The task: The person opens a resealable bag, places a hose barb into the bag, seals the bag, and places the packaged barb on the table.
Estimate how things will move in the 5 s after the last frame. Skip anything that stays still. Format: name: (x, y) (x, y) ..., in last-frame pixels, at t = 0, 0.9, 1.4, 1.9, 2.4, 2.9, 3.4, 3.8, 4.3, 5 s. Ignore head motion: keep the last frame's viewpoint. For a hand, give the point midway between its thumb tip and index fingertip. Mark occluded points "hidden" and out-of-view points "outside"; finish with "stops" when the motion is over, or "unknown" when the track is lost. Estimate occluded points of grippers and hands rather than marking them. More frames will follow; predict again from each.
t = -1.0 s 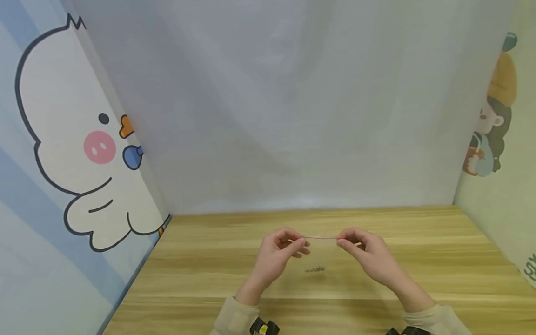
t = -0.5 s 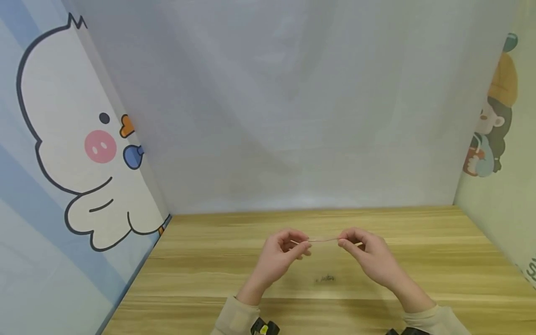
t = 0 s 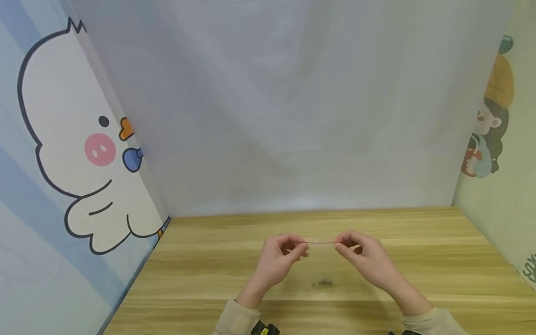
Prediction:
clear resealable bag with metal hose barb: (321, 263) (319, 267) (320, 269) (321, 274) (319, 276) (321, 278) (316, 276) (317, 270) (317, 269) (318, 274)
left hand: (303, 241) (307, 246) (310, 247) (313, 250) (313, 252) (314, 257) (309, 253) (297, 247) stops
right hand: (327, 241) (321, 249) (322, 250) (320, 253) (317, 255) (318, 258) (319, 257) (326, 254) (324, 253) (324, 261)

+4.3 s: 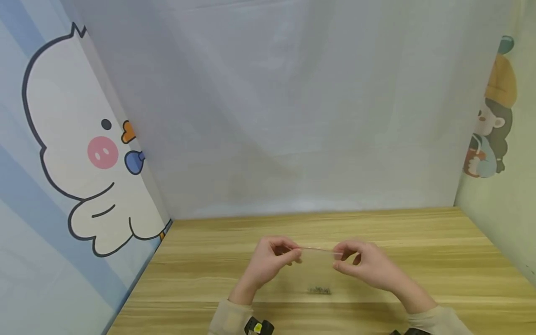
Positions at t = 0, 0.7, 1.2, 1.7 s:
left hand: (296, 246) (297, 246) (298, 250) (296, 259)

